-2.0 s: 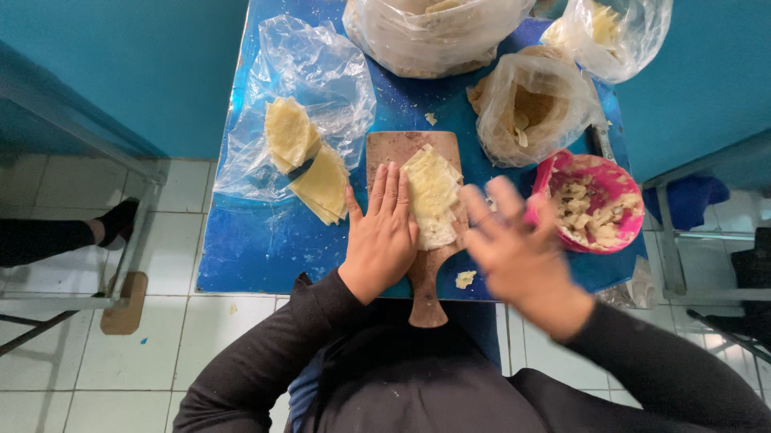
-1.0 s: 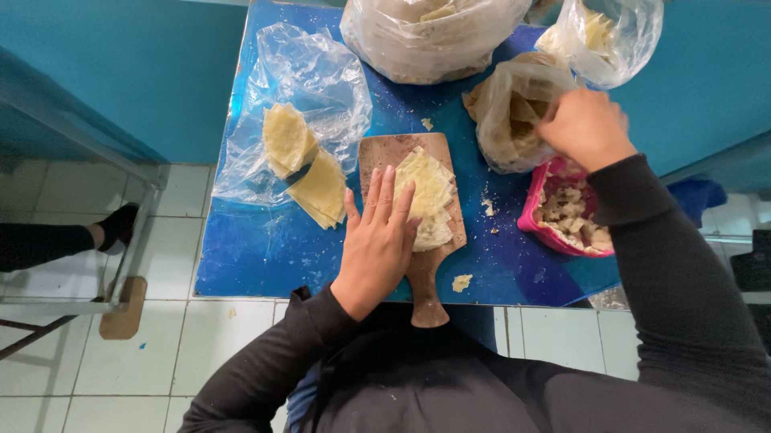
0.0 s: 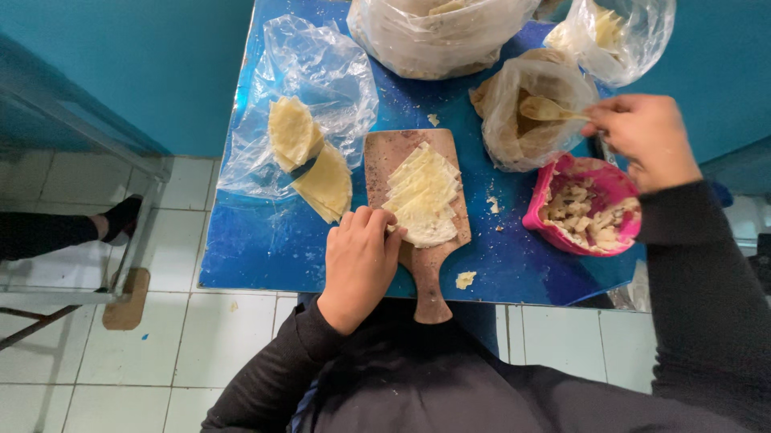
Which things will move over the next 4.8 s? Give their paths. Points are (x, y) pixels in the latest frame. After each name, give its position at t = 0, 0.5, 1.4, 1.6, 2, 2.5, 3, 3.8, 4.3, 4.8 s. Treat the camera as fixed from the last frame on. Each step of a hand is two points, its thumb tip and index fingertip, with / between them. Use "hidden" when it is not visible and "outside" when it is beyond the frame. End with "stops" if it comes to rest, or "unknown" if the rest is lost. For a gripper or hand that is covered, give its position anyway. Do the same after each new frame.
small cream plastic spoon: (551, 112) (474, 212) (547, 135) (559, 118) (545, 120) stops
thin pale pastry wrapper: (425, 221) (425, 222) (430, 221) (435, 222) (432, 229) (429, 229) (431, 221) (428, 213) (431, 208) (430, 200)
left hand: (402, 230)/(393, 222) (404, 227)/(390, 220) (412, 226)/(409, 199) (423, 225)/(422, 201) (420, 229)/(422, 217) (414, 237)/(426, 216) (419, 246)/(420, 229) (411, 223)/(416, 215) (412, 219)/(420, 211) (410, 205)/(419, 201)
right hand: (595, 114)/(587, 112) (520, 210)/(508, 207) (598, 150)/(587, 152) (589, 121)/(587, 119) (453, 229)/(465, 227) (447, 225)/(448, 210) (440, 231)/(437, 224) (439, 223)/(435, 216) (440, 222)/(433, 211) (440, 210)/(435, 205)

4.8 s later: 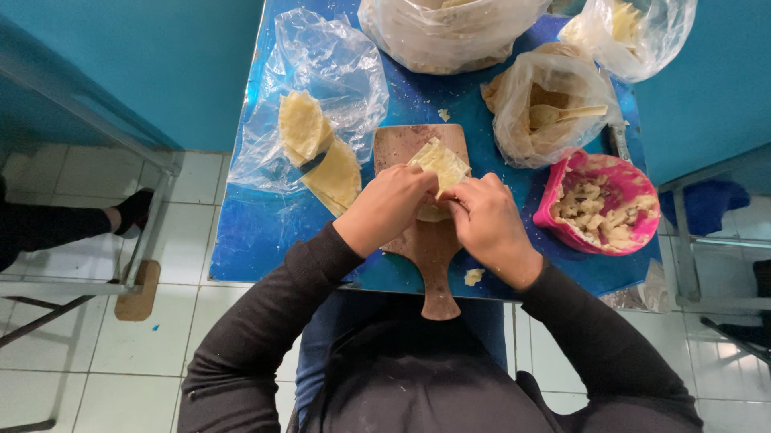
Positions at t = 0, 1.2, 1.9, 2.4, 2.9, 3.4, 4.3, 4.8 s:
thin pale pastry wrapper: (440, 195) (438, 181) (442, 173) (444, 208) (449, 224) (467, 254) (465, 260) (464, 261)
left hand: (420, 200)/(429, 195) (420, 186)/(430, 187) (419, 182)/(413, 146) (443, 211)/(432, 168) (444, 227)/(435, 188) (461, 257)/(460, 229) (462, 267)/(454, 225) (460, 272)/(452, 226)
right hand: (450, 205)/(444, 200) (453, 188)/(443, 184) (458, 172)/(458, 157) (526, 211)/(537, 190) (543, 234)/(549, 218) (549, 237)/(562, 224) (526, 275)/(478, 256) (532, 282)/(477, 268)

